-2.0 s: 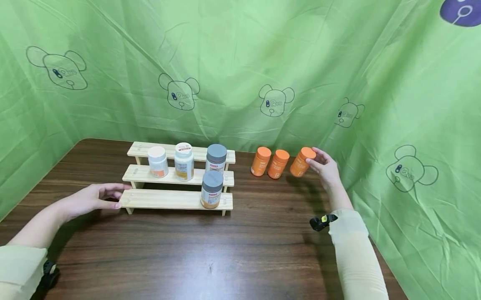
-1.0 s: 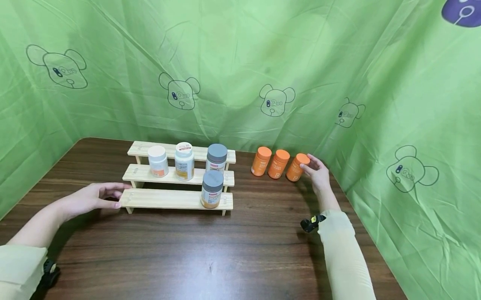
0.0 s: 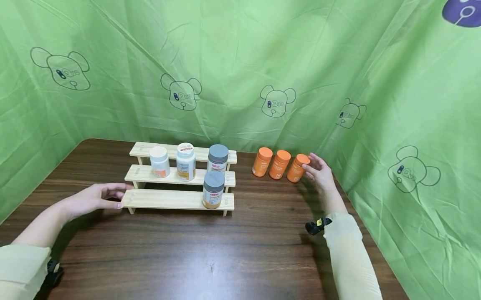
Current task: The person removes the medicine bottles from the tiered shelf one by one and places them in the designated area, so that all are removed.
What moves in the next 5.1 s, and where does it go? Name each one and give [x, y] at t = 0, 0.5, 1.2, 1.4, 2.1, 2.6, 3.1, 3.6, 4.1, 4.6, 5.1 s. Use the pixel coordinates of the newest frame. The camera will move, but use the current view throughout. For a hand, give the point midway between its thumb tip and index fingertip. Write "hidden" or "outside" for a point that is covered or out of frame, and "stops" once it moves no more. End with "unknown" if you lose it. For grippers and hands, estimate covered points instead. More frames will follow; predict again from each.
right hand: [307, 159] [310, 155] [303, 150] [298, 149] [274, 148] [258, 150] [238, 152] [225, 152] [219, 150] stops

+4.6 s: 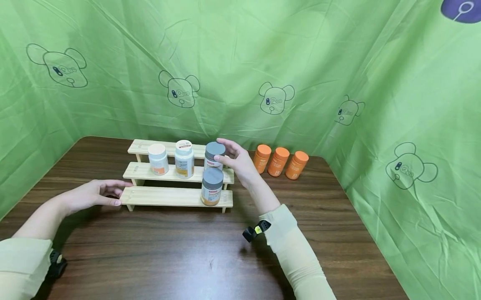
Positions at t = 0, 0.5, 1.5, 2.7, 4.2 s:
gray-capped supplement bottle: [214, 157] [217, 157] [231, 155] [255, 165] [261, 177]
right hand: [214, 148] [217, 147] [233, 142] [257, 154] [264, 167]

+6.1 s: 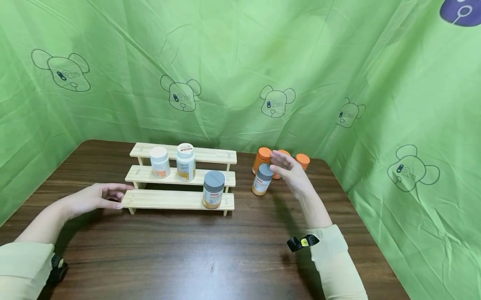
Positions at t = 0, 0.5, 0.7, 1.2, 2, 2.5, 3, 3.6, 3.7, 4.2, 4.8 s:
white bottle with yellow label and printed cap: [186, 162] [186, 162] [186, 162] [186, 162] [186, 162] [186, 162] [186, 162] [186, 162] [185, 162] [187, 158] [200, 150]
right hand: [271, 159] [263, 151] [258, 149] [242, 143] [207, 143] [190, 145] [181, 148] [178, 150] [178, 149] [181, 145] [196, 136]

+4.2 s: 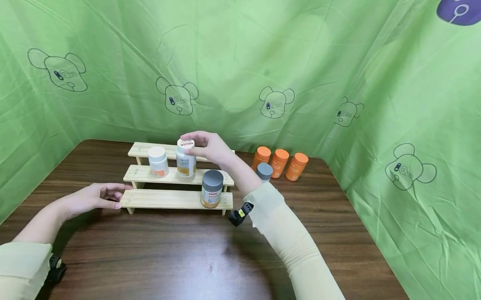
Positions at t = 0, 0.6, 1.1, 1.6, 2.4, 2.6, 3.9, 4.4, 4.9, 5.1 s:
white bottle with yellow label and printed cap: [186, 158] [198, 151] [214, 147] [231, 149] [256, 155] [261, 157] [288, 171] [285, 177] [280, 180] [278, 181]
right hand: [180, 145] [194, 136] [212, 132] [231, 134] [260, 141] [266, 143] [296, 162] [291, 169] [286, 171] [283, 172]

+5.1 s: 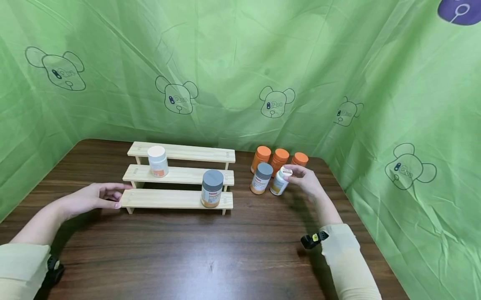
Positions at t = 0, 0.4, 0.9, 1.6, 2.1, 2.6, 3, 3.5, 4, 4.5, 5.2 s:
right hand: [284, 172] [283, 172] [284, 170] [291, 163] [288, 154] [282, 146] [272, 139] [250, 132] [219, 131] [188, 139] [158, 151]

